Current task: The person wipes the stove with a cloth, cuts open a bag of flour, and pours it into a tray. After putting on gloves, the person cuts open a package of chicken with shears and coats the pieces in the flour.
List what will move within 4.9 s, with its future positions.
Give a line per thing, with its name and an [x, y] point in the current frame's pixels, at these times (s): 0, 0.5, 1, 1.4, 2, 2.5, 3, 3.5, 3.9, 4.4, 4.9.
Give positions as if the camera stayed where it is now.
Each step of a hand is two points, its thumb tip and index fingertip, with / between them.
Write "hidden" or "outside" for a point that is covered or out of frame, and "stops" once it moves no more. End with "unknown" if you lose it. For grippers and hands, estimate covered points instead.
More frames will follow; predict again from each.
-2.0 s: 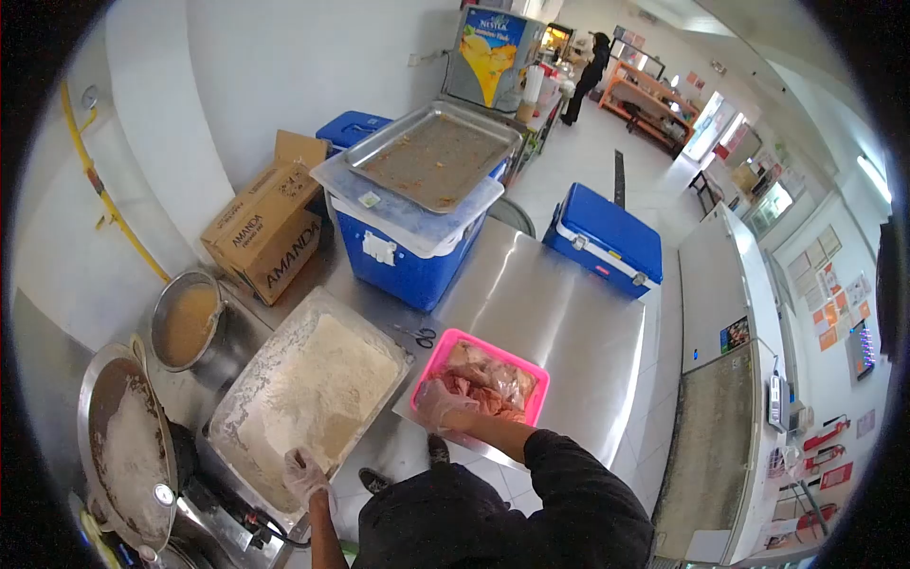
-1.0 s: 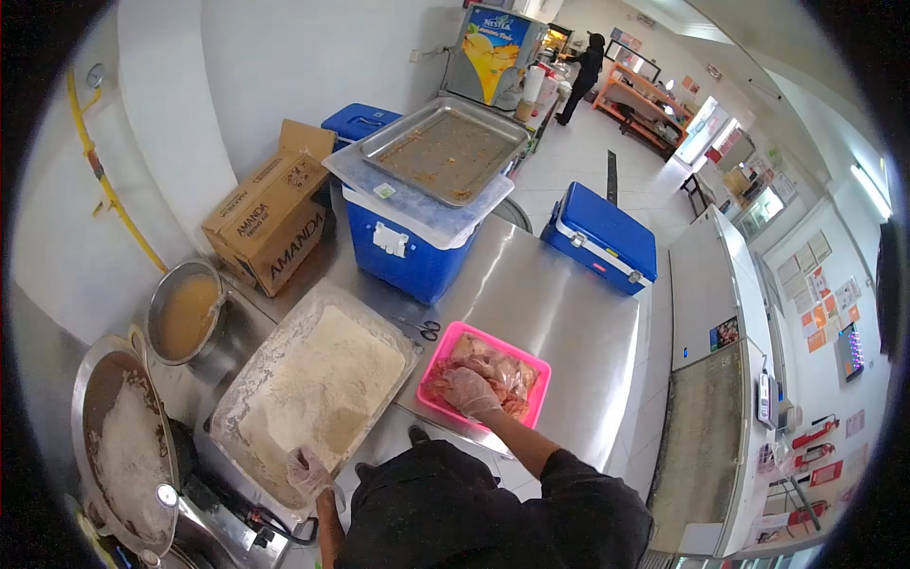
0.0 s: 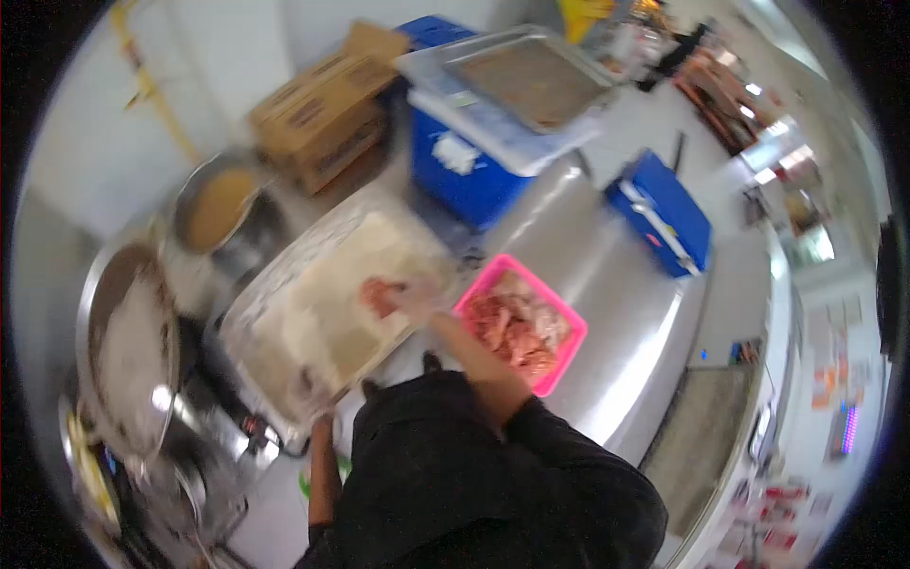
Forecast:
raw chicken piece: [378, 296] [364, 278] [364, 278] [364, 278] [364, 278] [364, 278] [361, 288] [360, 276] [355, 283] [356, 294] [353, 297]
left hand: [310, 370]/[310, 368] [311, 368]/[310, 368] [305, 372]/[302, 371] [308, 369]/[306, 370] [308, 372]/[305, 371] [309, 371]/[309, 372] [300, 377]/[302, 379] [335, 329]/[334, 331] [340, 294]/[349, 299] [324, 305]/[344, 296] [317, 295]/[335, 304]
right hand: [392, 294]/[398, 293] [490, 316]/[492, 312] [493, 317]/[498, 308] [485, 313]/[485, 307] [506, 298]/[506, 295] [373, 261]/[378, 257] [364, 285]/[367, 276] [360, 280]/[375, 285] [357, 288]/[369, 297] [355, 299]/[361, 308] [418, 281]/[421, 284]

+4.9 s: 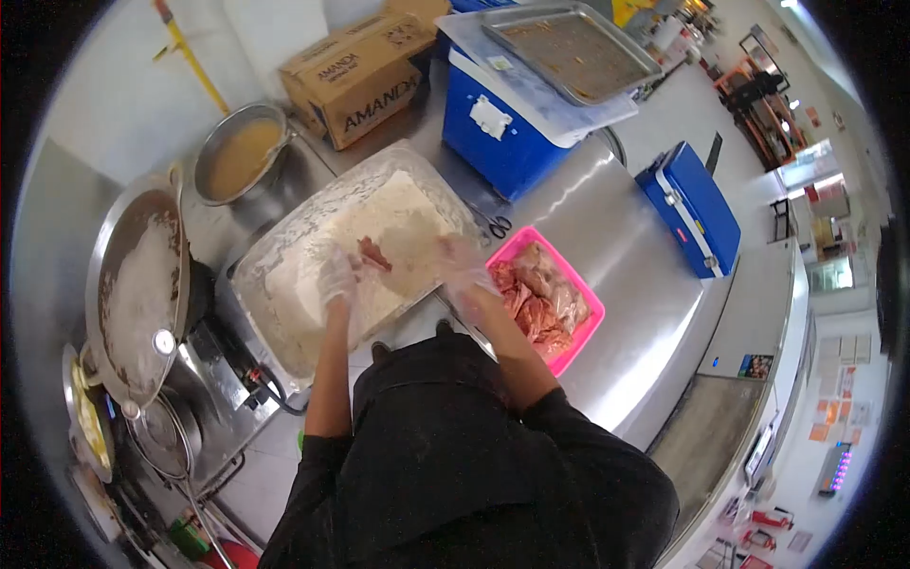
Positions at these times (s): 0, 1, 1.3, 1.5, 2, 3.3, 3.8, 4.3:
raw chicken piece: hidden [530, 271] [524, 267] [475, 253] [395, 267] [360, 256] [365, 260] [360, 278]
left hand: [336, 247]/[353, 258] [353, 277]/[374, 287] [444, 260]/[452, 277] [459, 235]/[474, 251] [376, 249]/[388, 251] [359, 252]/[364, 252] [339, 257]/[364, 258] [327, 262]/[358, 254]
right hand: [441, 240]/[444, 245] [527, 276]/[529, 277] [538, 269]/[535, 268] [483, 260]/[486, 253] [401, 250]/[401, 261] [371, 255]/[371, 250] [359, 270]/[365, 251] [349, 272]/[353, 280]

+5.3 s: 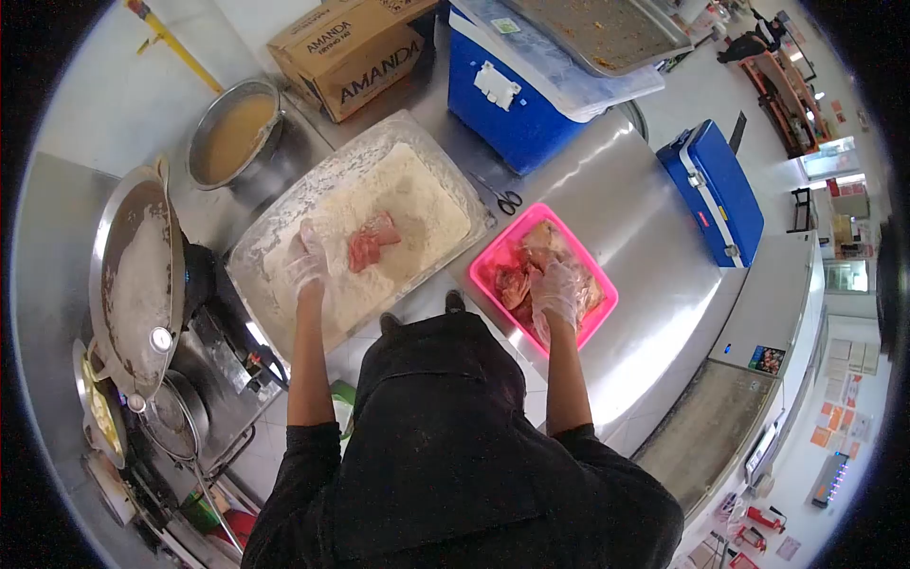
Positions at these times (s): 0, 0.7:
left hand: [304, 224]/[311, 238] [312, 256]/[339, 271]

